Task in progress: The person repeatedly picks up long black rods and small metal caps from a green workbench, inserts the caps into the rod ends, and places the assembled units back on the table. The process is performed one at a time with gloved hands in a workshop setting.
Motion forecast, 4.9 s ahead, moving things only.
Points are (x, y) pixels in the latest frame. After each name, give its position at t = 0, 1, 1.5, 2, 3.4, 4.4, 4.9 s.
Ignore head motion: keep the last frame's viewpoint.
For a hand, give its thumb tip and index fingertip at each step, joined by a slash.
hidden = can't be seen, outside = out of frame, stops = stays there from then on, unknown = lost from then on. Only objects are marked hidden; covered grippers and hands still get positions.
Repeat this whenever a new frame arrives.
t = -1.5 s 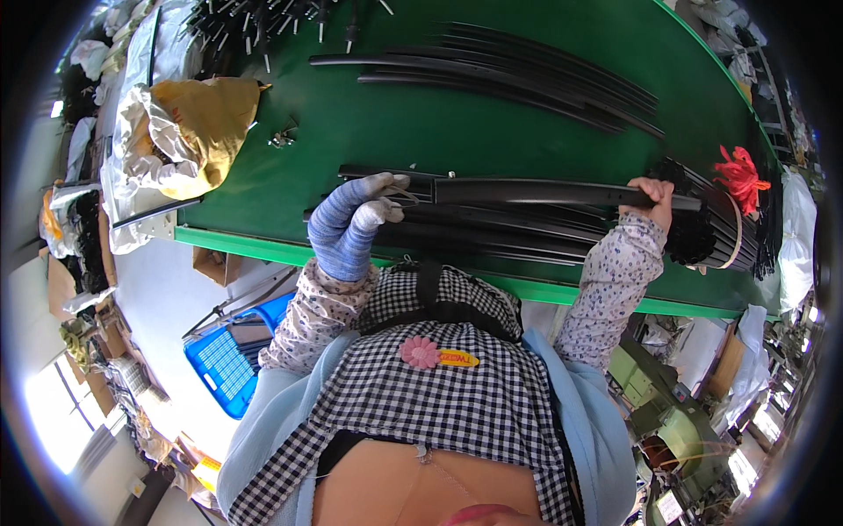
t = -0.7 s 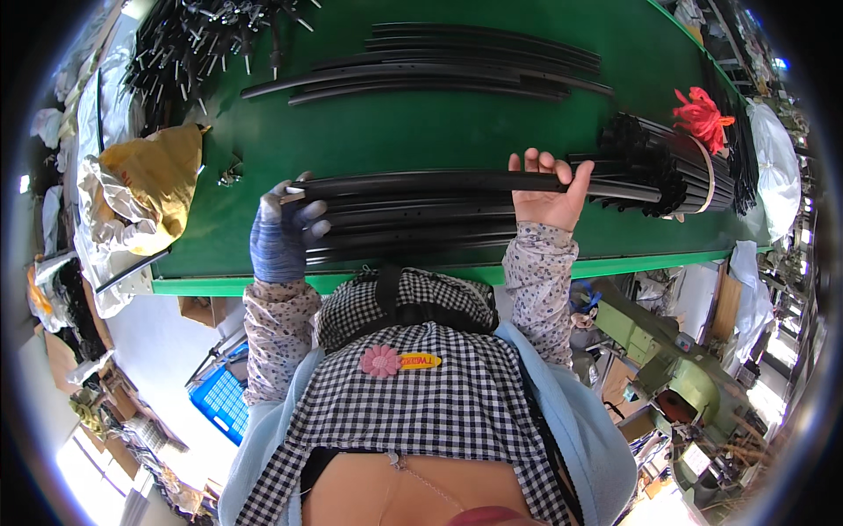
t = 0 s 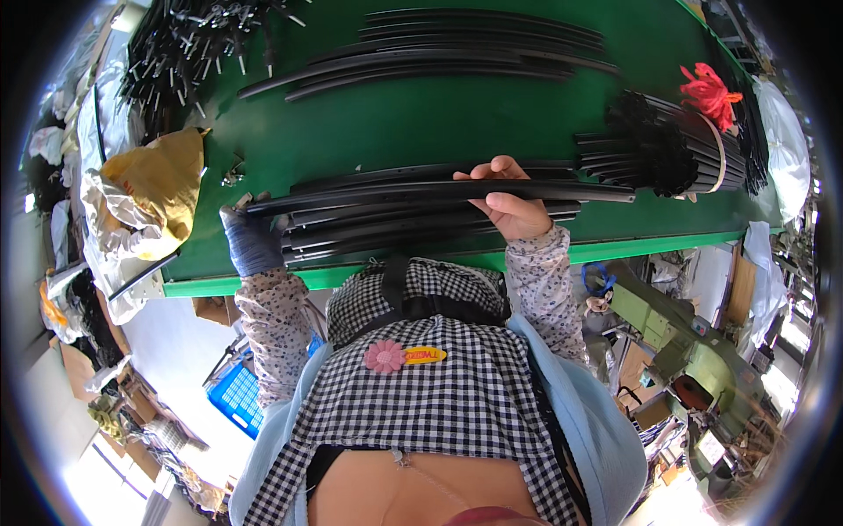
long black rod: (441, 191) (425, 218) hidden hidden hidden hidden hidden
long black rod: (429, 74) (429, 74) (429, 74) (436, 106) (398, 251) (401, 282) (435, 205)
small metal cap clip: (244, 201) (272, 220) hidden hidden hidden (357, 281) hidden
left hand: (219, 209)/(248, 193) (254, 220)/(272, 221) (301, 130)/(284, 129) (311, 173)/(307, 166) (280, 214)/(348, 208) (339, 313)/(330, 286) (231, 187)/(229, 182)
right hand: (491, 201)/(493, 163) (473, 202)/(457, 209) (465, 120)/(451, 123) (527, 84)/(505, 84) (463, 278)/(441, 244) (475, 286)/(450, 291) (456, 220)/(456, 192)

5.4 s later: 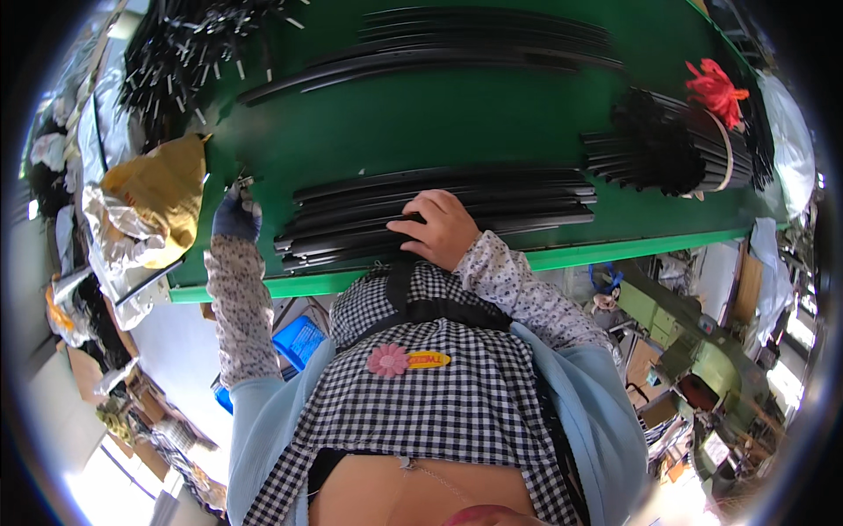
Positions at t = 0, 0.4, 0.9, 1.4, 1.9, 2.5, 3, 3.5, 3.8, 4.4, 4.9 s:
long black rod: (385, 63) (385, 63) (385, 63) (384, 77) (529, 91) (491, 190) (485, 220) (488, 206) (478, 196) (453, 221) (432, 206)
small metal cap clip: (244, 183) (386, 232) (364, 207) (345, 205) (332, 204) (354, 244) (343, 251) (333, 258) (360, 246) (348, 278) hidden
left hand: (233, 184)/(244, 185) (388, 263)/(381, 238) (350, 220)/(351, 198) (330, 215)/(334, 197) (308, 221)/(316, 193) (357, 283)/(347, 221) (321, 297)/(379, 254) (296, 255)/(333, 204) (361, 277)/(318, 236) (344, 298)/(320, 297) (284, 220)/(288, 219)
right hand: (408, 244)/(397, 222) (391, 225)/(387, 254) (384, 139)/(401, 140) (393, 86)/(396, 68) (586, 57)/(551, 56) (559, 144)/(540, 152) (560, 170)/(539, 173) (585, 176)/(549, 168) (571, 161)/(544, 162) (523, 183)/(491, 191) (460, 210)/(447, 186)

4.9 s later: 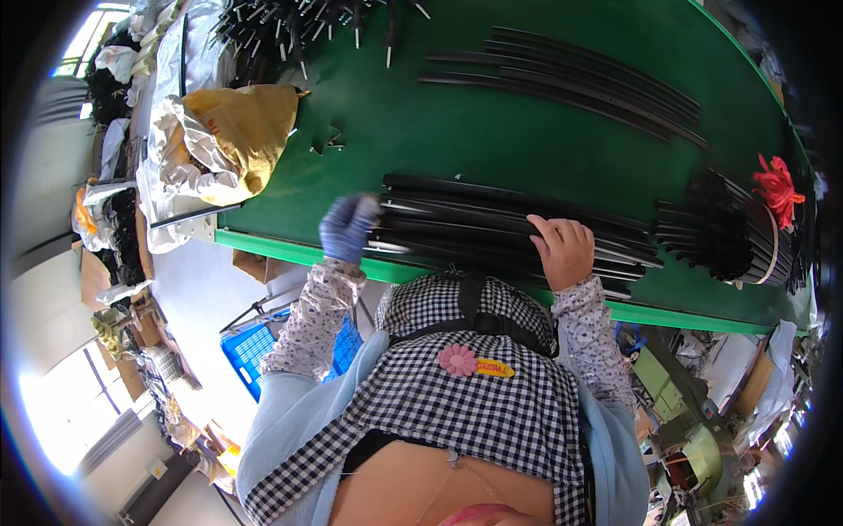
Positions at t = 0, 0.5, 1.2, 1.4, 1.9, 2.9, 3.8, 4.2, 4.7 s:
long black rod: (551, 95) (551, 95) (551, 95) (551, 95) (532, 122) (510, 265) (500, 280) (554, 186) (546, 174)
small metal cap clip: hidden hidden (470, 182) (453, 155) (372, 141) hidden (431, 281) hidden hidden
left hand: (367, 199)/(369, 198) (320, 151)/(314, 133) (454, 175)/(469, 171) (431, 152)/(445, 149) (353, 147)/(358, 132) (369, 241)/(423, 225) (410, 301)/(412, 276) (348, 156)/(342, 138) (337, 157)/(330, 153)
right hand: (537, 241)/(534, 215) (523, 242)/(521, 221) (477, 192)/(480, 176) (496, 136)/(505, 111) (518, 133)/(533, 116) (545, 282)/(558, 249) (554, 306)/(554, 275) (552, 203)/(552, 176) (540, 149)/(540, 130)

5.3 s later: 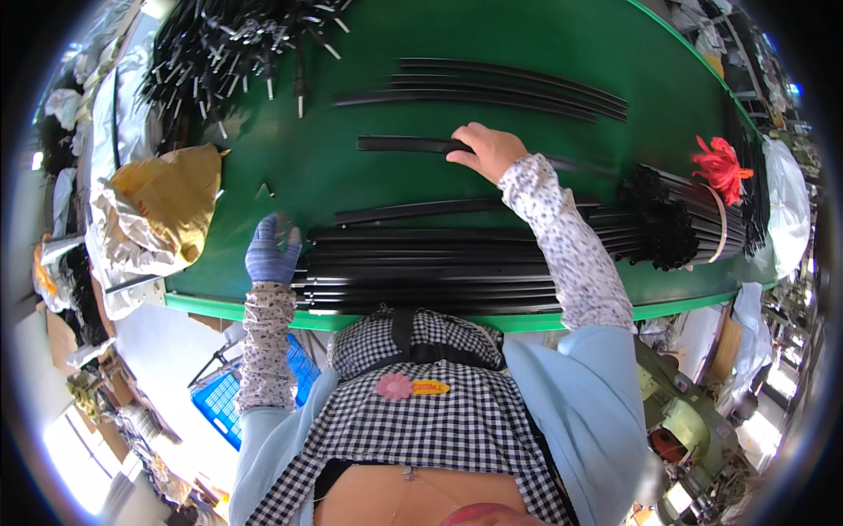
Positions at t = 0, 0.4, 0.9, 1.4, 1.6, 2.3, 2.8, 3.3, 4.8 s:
long black rod: (493, 150) (436, 226) (435, 308) (425, 320) (424, 305) (420, 305) (460, 210) (463, 209) hidden
small metal cap clip: (281, 224) (298, 225) (318, 316) (330, 310) (334, 308) (346, 302) hidden hidden hidden
left hand: (294, 229)/(284, 214) (263, 244)/(275, 202) (298, 311)/(338, 269) (321, 319)/(355, 288) (338, 315)/(330, 284) (335, 323)/(337, 308) (124, 217)/(117, 214) (127, 207)/(120, 202) (206, 213)/(212, 201)
right hand: (451, 157)/(462, 141) (440, 246)/(449, 215) (463, 318)/(461, 280) (468, 329)/(459, 301) (466, 318)/(454, 304) (458, 304)/(447, 298) (409, 222)/(405, 202) (408, 221)/(426, 205) (403, 218)/(404, 213)

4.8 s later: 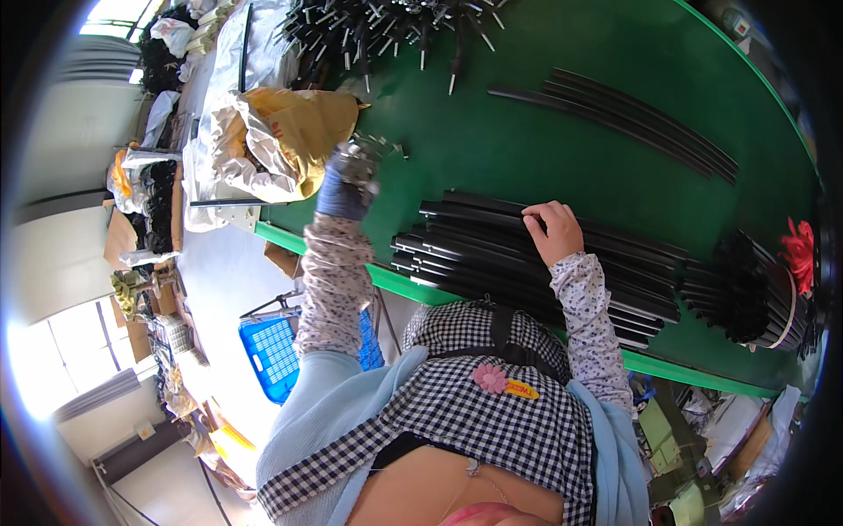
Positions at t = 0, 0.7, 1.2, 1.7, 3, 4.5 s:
long black rod: (606, 120) (606, 120) (606, 120) (601, 127) (591, 234) (568, 304)
handful of metal cap clips: (364, 158) (366, 172) (369, 181) stops
small metal cap clip: hidden hidden (515, 207) (486, 100) (414, 180) (464, 264)
left hand: (338, 154)/(346, 146) (393, 152)/(383, 147) (506, 188)/(519, 190) (482, 89)/(482, 97) (365, 196)/(394, 151) (453, 294)/(455, 258)
right hand: (528, 219)/(529, 214) (529, 220)/(529, 216) (521, 204)/(526, 199) (605, 141)/(605, 139) (630, 325)/(623, 325) (614, 344)/(590, 362)

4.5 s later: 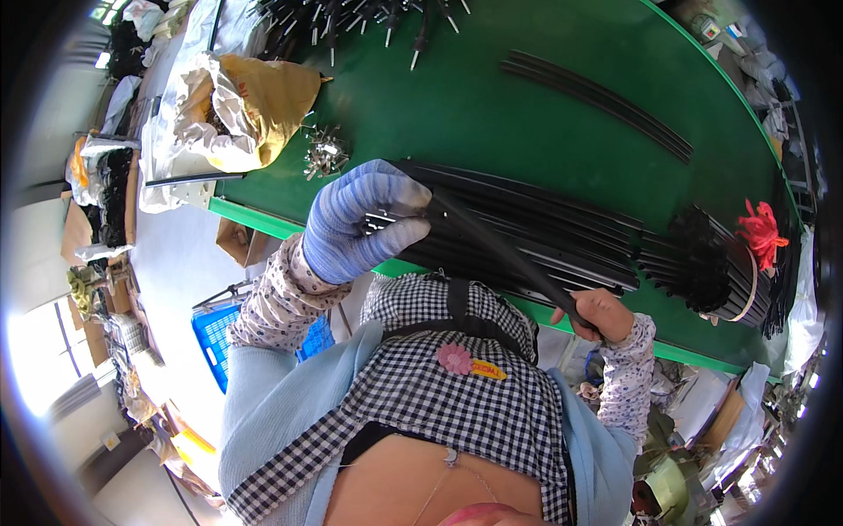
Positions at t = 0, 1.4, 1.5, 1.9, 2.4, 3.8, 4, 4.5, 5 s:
long black rod: (527, 270) (490, 300) (489, 302) (495, 287) (538, 223) hidden hidden hidden hidden
small metal cap clip: hidden hidden hidden hidden hidden (374, 156) (455, 191) (488, 179) (509, 77)
left hand: (417, 236)/(419, 197) (402, 274)/(398, 238) (399, 279)/(395, 245) (334, 209)/(351, 186) (346, 170)/(346, 162) (378, 175)/(373, 170) (449, 199)/(446, 187) (475, 173)/(490, 171) (504, 65)/(502, 75)
right hand: (580, 300)/(555, 324) (551, 327)/(526, 359) (551, 328)/(526, 360) (549, 308)/(536, 315) (539, 225)/(549, 220) (477, 199)/(472, 193) (462, 188)/(453, 186) (496, 191)/(497, 174) (617, 126)/(626, 126)

